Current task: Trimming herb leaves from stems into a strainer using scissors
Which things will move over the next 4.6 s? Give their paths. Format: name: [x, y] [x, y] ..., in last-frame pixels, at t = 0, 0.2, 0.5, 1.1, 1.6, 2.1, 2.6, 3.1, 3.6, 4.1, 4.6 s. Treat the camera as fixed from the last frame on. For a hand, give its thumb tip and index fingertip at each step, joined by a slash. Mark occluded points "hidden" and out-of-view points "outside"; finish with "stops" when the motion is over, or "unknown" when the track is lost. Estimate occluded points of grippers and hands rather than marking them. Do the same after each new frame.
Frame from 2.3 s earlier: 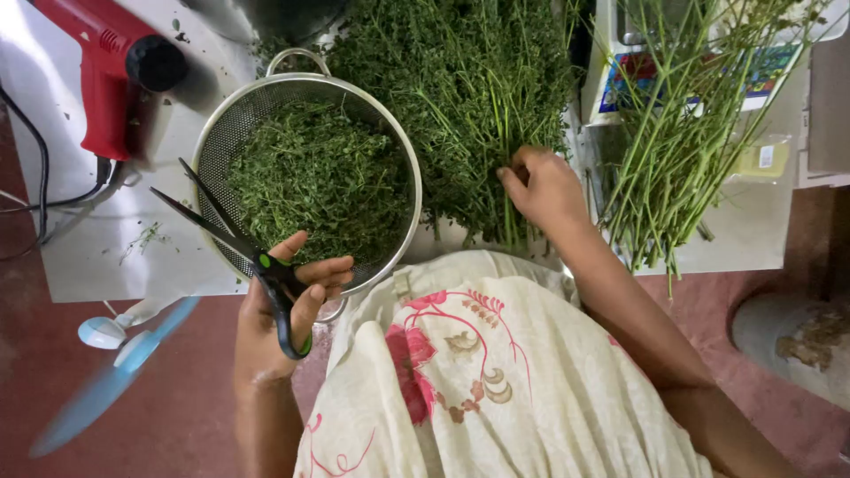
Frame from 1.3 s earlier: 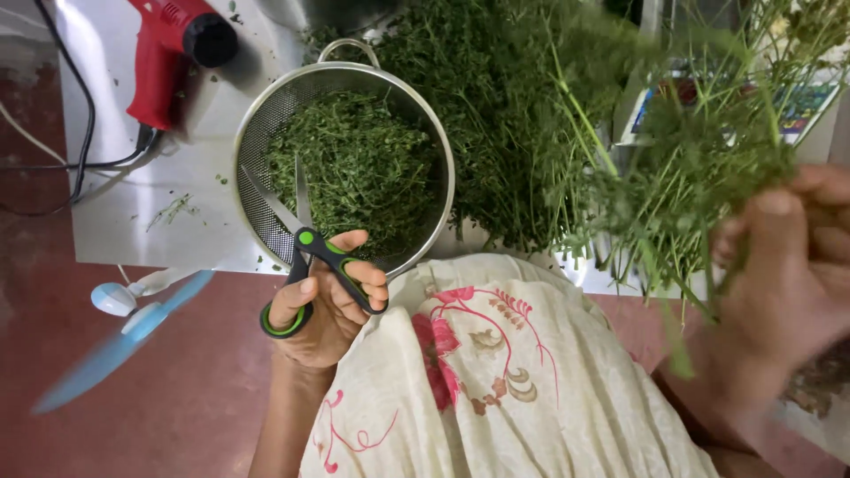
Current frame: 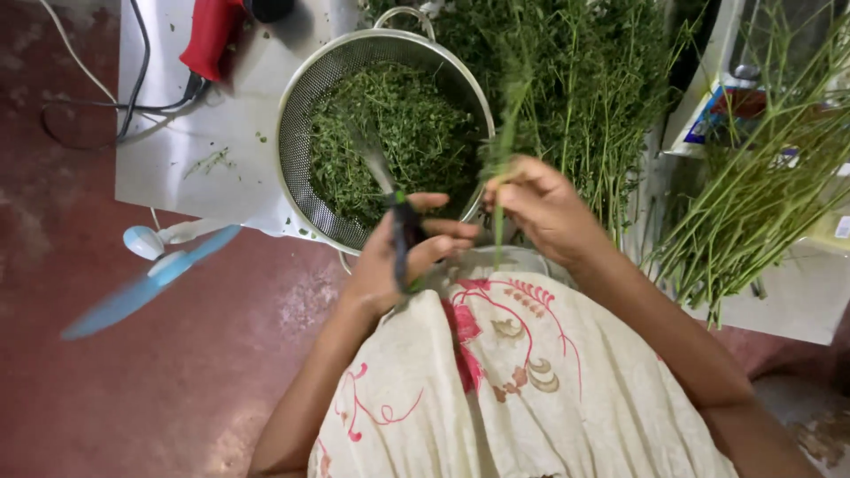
black and green scissors: [398, 202] [416, 187] [404, 174] [350, 167] [282, 188] [395, 191] [388, 181] [399, 178] [369, 255] [393, 216] [378, 225]
green herb stem: [502, 173] [458, 176] [452, 189] [423, 184] [366, 209] [441, 171] [446, 183] [446, 179] [422, 143] [402, 167] [422, 148]
thin branching herb sprig: [515, 106] [489, 116] [481, 123] [581, 97] [604, 91] hidden hidden hidden hidden hidden hidden
left hand: [451, 251]/[446, 198] [473, 238]/[462, 194] [457, 222]/[450, 186] [386, 226]/[400, 181] [343, 271]/[351, 203] [442, 233]/[430, 192] [444, 225]/[438, 192] [457, 223]/[448, 192] [380, 308]/[399, 254] [409, 256]/[424, 245] [385, 276]/[423, 231]
right hand: [501, 192]/[504, 184] [454, 200]/[457, 188] [473, 166]/[465, 156] [574, 145]/[583, 113] [579, 159]/[596, 130] [507, 169]/[524, 139] [472, 142]/[461, 133] [442, 184]/[442, 187] [414, 152]/[421, 157] [405, 178]/[408, 181] [428, 157]/[423, 166]

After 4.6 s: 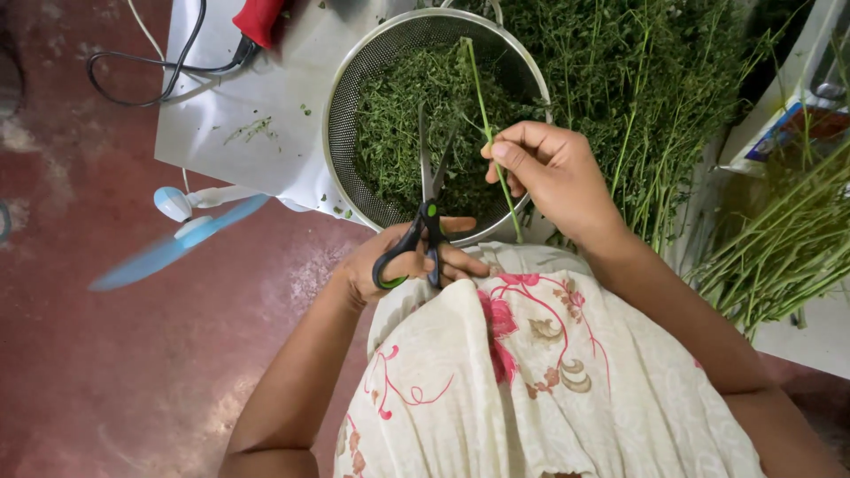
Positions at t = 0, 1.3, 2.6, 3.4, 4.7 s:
black and green scissors: [430, 211] [431, 202] [467, 192] [466, 186] [462, 187]
green herb stem: [489, 137] [482, 171] [496, 143] [497, 132] [496, 151]
left hand: [434, 264]/[472, 222] [428, 265]/[484, 217] [468, 249]/[483, 193] [469, 246]/[472, 177] [467, 245]/[461, 174]
right hand: [495, 146]/[487, 155] [518, 190]/[508, 206] [487, 171]/[486, 175] [499, 152]/[490, 149] [508, 160]/[499, 145]

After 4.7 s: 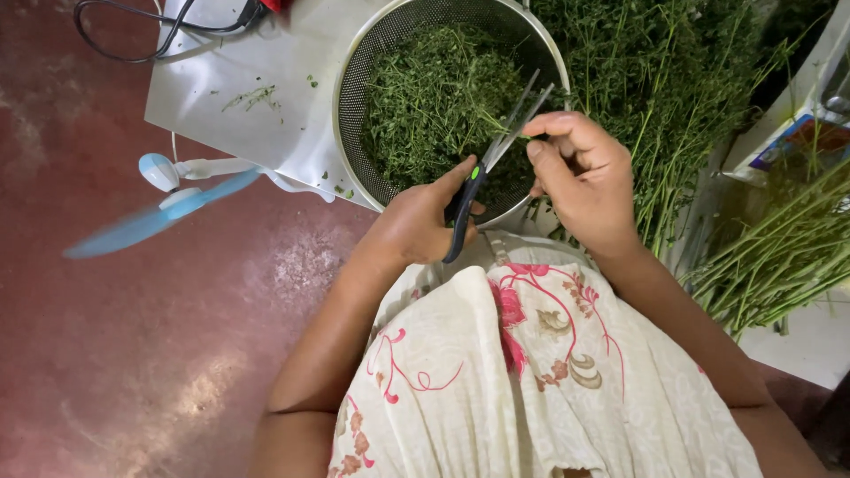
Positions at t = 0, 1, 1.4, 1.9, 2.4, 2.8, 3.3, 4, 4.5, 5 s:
black and green scissors: [475, 173] [407, 161] [431, 135] [440, 142] [442, 151] [452, 150] [392, 166] [419, 200] [451, 224] [400, 207]
green herb stem: [521, 135] [729, 215] hidden hidden hidden hidden hidden hidden hidden hidden
green herb stem: hidden hidden hidden hidden hidden [639, 144] [518, 88] [499, 96] [499, 74] [490, 66]
left hand: [477, 233]/[475, 159] [441, 207]/[453, 178] [456, 189]/[477, 160] [468, 200]/[483, 160] [471, 207]/[488, 171] [478, 210]/[498, 174] [408, 202]/[431, 184] [428, 248]/[462, 237] [444, 266]/[486, 263] [376, 250]/[371, 198]
right hand: [532, 146]/[525, 129] outside outside [670, 163]/[670, 167] [579, 197]/[590, 183] [639, 195]/[656, 188] [548, 162]/[556, 152] [550, 151]/[555, 139] [552, 126]/[560, 107] [536, 130]/[539, 100]

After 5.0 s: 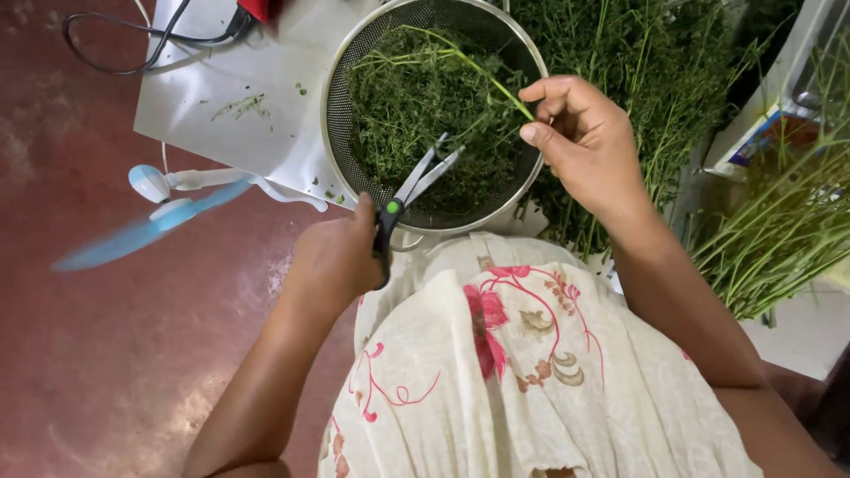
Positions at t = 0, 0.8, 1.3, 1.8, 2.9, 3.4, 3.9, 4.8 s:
black and green scissors: [392, 208] [406, 167] [413, 154] [418, 150] [384, 194] [422, 196] [448, 173] [450, 167]
green herb stem: [475, 66] [468, 77] [480, 81] [469, 90] [484, 97] [476, 100] [486, 116] [526, 114]
left hand: [369, 251]/[363, 200] [339, 183]/[383, 120] [356, 168]/[388, 109] [360, 163]/[393, 106] [378, 252]/[374, 185] [445, 241]/[457, 203] [436, 221]/[490, 213] [455, 209]/[480, 212]
right hand: [522, 128]/[524, 99] [518, 141]/[516, 119] [523, 144]/[523, 121] [514, 149]/[517, 135] [525, 146]/[508, 136] [515, 163]/[509, 147] [540, 177]/[534, 159] [594, 163]/[583, 149]

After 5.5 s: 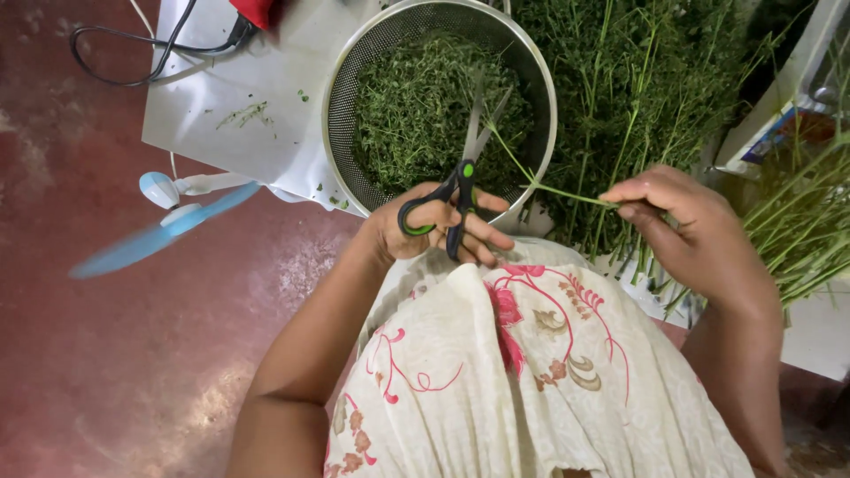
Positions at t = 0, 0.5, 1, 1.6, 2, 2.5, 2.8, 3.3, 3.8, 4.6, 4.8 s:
black and green scissors: [466, 171] [470, 175] [424, 144] [399, 171] [397, 188] [456, 177] [452, 178] [472, 207] [478, 235] [462, 212] [475, 193]
green herb stem: [535, 185] [616, 176] hidden hidden hidden hidden hidden hidden hidden hidden hidden
long thick herb stem: hidden [637, 129] [637, 129] [637, 129] [642, 138] outside [825, 181] [713, 97] [544, 95] [519, 87] [476, 100]
left hand: [456, 223]/[504, 208] [472, 225]/[486, 224] [437, 178]/[456, 173] [418, 229]/[448, 201] [423, 242]/[446, 211] [482, 234]/[502, 212] [476, 237]/[496, 212] [474, 282]/[523, 236] [463, 295]/[534, 264] [455, 273]/[510, 243] [467, 253]/[520, 233]
right hand: [625, 211]/[599, 200] [708, 213]/[689, 195] [835, 222]/outside [582, 177]/[592, 171] [625, 190]/[640, 183] outside unknown

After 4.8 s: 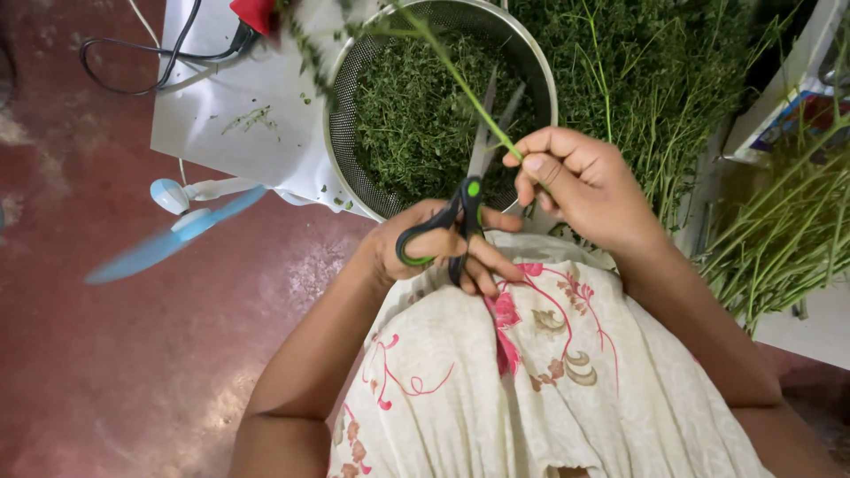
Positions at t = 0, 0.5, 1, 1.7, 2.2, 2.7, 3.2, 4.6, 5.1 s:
black and green scissors: [473, 189] [434, 202] [437, 198] [442, 193] [456, 192] [454, 181] [453, 185] [425, 210] [439, 202]
long thick herb stem: [471, 96] [488, 89] [492, 94] [511, 88] [524, 97] [507, 94] [498, 113] [484, 80] [471, 120]
left hand: [466, 248]/[520, 227] [440, 257]/[467, 230] [430, 254]/[476, 237] [421, 261]/[481, 233] [426, 258]/[491, 237] [442, 238]/[506, 222] [448, 239]/[492, 225] [391, 241]/[482, 228] [433, 251]/[477, 235]
right hand: [530, 159]/[509, 161] [575, 160]/[566, 152] [592, 168]/[574, 168] [611, 165]/[593, 164] [629, 172]/[611, 170] [593, 183]/[575, 184] [600, 198]/[578, 196] [501, 107]/[499, 93] [509, 130]/[505, 135]

